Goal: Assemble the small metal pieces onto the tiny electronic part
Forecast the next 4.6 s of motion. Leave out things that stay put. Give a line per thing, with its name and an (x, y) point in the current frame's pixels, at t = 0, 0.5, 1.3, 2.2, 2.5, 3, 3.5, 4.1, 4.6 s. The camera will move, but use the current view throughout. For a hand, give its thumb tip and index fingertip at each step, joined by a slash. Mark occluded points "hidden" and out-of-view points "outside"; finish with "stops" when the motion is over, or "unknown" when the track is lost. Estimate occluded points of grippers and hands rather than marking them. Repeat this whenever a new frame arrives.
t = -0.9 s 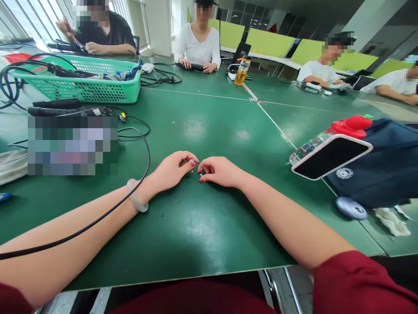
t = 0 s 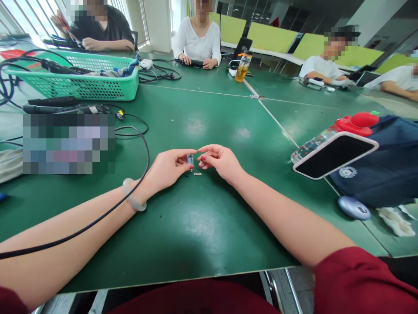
left hand: (194, 165)/(197, 152) (199, 168)/(201, 154) (199, 171)/(201, 150) (195, 165)/(200, 152) (191, 157)/(194, 153) (192, 160)/(196, 153) (191, 161)/(195, 152) (197, 170)/(197, 163) (196, 171)/(198, 164)
right hand: (200, 157)/(199, 152) (199, 156)/(198, 146) (197, 161)/(192, 145) (199, 157)/(198, 145) (200, 170)/(200, 161) (199, 172)/(201, 174) (201, 168)/(201, 169) (200, 165)/(199, 169) (200, 165)/(197, 167)

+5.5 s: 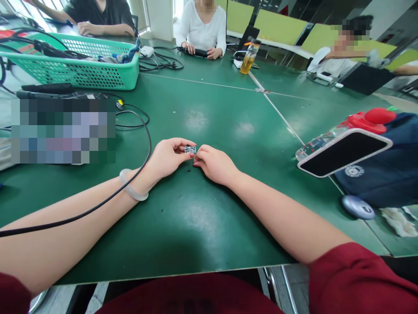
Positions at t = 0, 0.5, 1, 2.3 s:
left hand: (195, 154)/(196, 146) (201, 162)/(198, 155) (198, 158)/(196, 152) (201, 158)/(199, 149)
right hand: (195, 162)/(196, 164) (199, 152)/(196, 156) (199, 156)/(197, 158) (203, 151)/(193, 150)

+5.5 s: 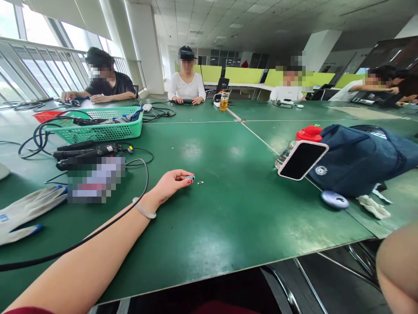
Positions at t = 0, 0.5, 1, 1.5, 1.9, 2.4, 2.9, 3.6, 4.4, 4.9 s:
tiny blue circuit board: (191, 178) (189, 177) (188, 176) (190, 177) (191, 177) (190, 177) (191, 179) (191, 175) (166, 168) hidden
left hand: (194, 181)/(193, 176) (194, 182)/(193, 177) (193, 180)/(193, 174) (194, 181)/(195, 175) (195, 179)/(195, 174) (195, 181)/(195, 175) (195, 183)/(195, 179) (195, 177)/(197, 172) (169, 170)/(172, 165) unknown

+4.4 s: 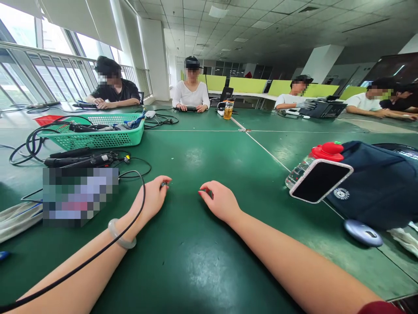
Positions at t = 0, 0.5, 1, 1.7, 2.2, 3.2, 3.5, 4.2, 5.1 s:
small silver metal piece: hidden hidden hidden hidden hidden hidden (190, 200) (198, 219) (198, 219)
right hand: (200, 192)/(200, 191) (205, 192)/(201, 192) (203, 192)/(200, 193) (203, 190)/(198, 188) (208, 192)/(199, 190) (201, 197)/(195, 197) (200, 197)/(198, 195) (198, 196)/(198, 198) (197, 200)/(197, 201)

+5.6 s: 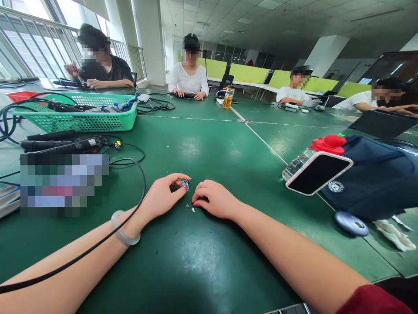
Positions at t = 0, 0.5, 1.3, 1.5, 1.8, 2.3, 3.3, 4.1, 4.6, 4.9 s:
tiny blue circuit board: (185, 184) (187, 185) (189, 187) (188, 186) (186, 183) (188, 187) (187, 188) (187, 186) (188, 183) (190, 191)
tiny black piece: (193, 203) (194, 189) (195, 187) hidden hidden hidden hidden hidden hidden hidden
small silver metal piece: (193, 209) (193, 209) (193, 209) (193, 209) (193, 209) (195, 192) (192, 188) hidden hidden hidden
tiny copper metal piece: (187, 206) (187, 206) (187, 206) (187, 206) (187, 206) (187, 206) (187, 206) (190, 194) (192, 187) hidden
left hand: (187, 187)/(190, 181) (190, 189)/(191, 182) (196, 196)/(189, 188) (195, 193)/(189, 185) (192, 187)/(187, 182) (194, 193)/(188, 187) (194, 193)/(187, 186) (194, 190)/(187, 184) (193, 187)/(187, 184) (197, 198)/(190, 191)
right hand: (193, 204)/(192, 205) (196, 188)/(195, 191) (197, 189)/(192, 190) (199, 186)/(192, 183) (193, 214)/(191, 206) (196, 192)/(196, 195) (194, 188)/(190, 189) (185, 207)/(186, 208) (195, 191)/(193, 195) (196, 188)/(194, 192)

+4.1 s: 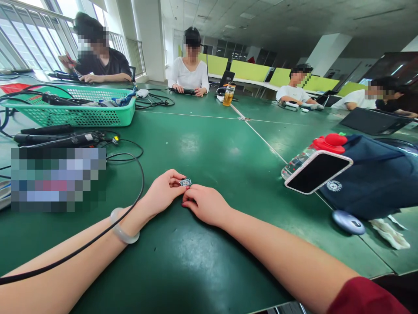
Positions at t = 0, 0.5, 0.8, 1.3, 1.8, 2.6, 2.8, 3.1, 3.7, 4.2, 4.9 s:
small brass and silver metal piece: (198, 195) (198, 195) (198, 195) (198, 195) (198, 195) (199, 191) (199, 192) (198, 191) (193, 188) hidden hidden
left hand: (193, 186)/(186, 180) (192, 184)/(186, 180) (195, 194)/(189, 188) (196, 196)/(189, 189) (195, 190)/(187, 185) (195, 191)/(188, 186) (195, 192)/(188, 185) (194, 192)/(188, 185) (195, 196)/(187, 189) (195, 196)/(187, 189) (194, 186)/(192, 177)
right hand: (183, 203)/(185, 204) (193, 188)/(192, 192) (195, 184)/(192, 189) (197, 186)/(193, 190) (200, 185)/(196, 189) (199, 187)/(199, 190) (201, 190)/(200, 192) (202, 187)/(202, 191) (196, 186)/(194, 190) (194, 187)/(192, 191) (191, 187)/(194, 184)

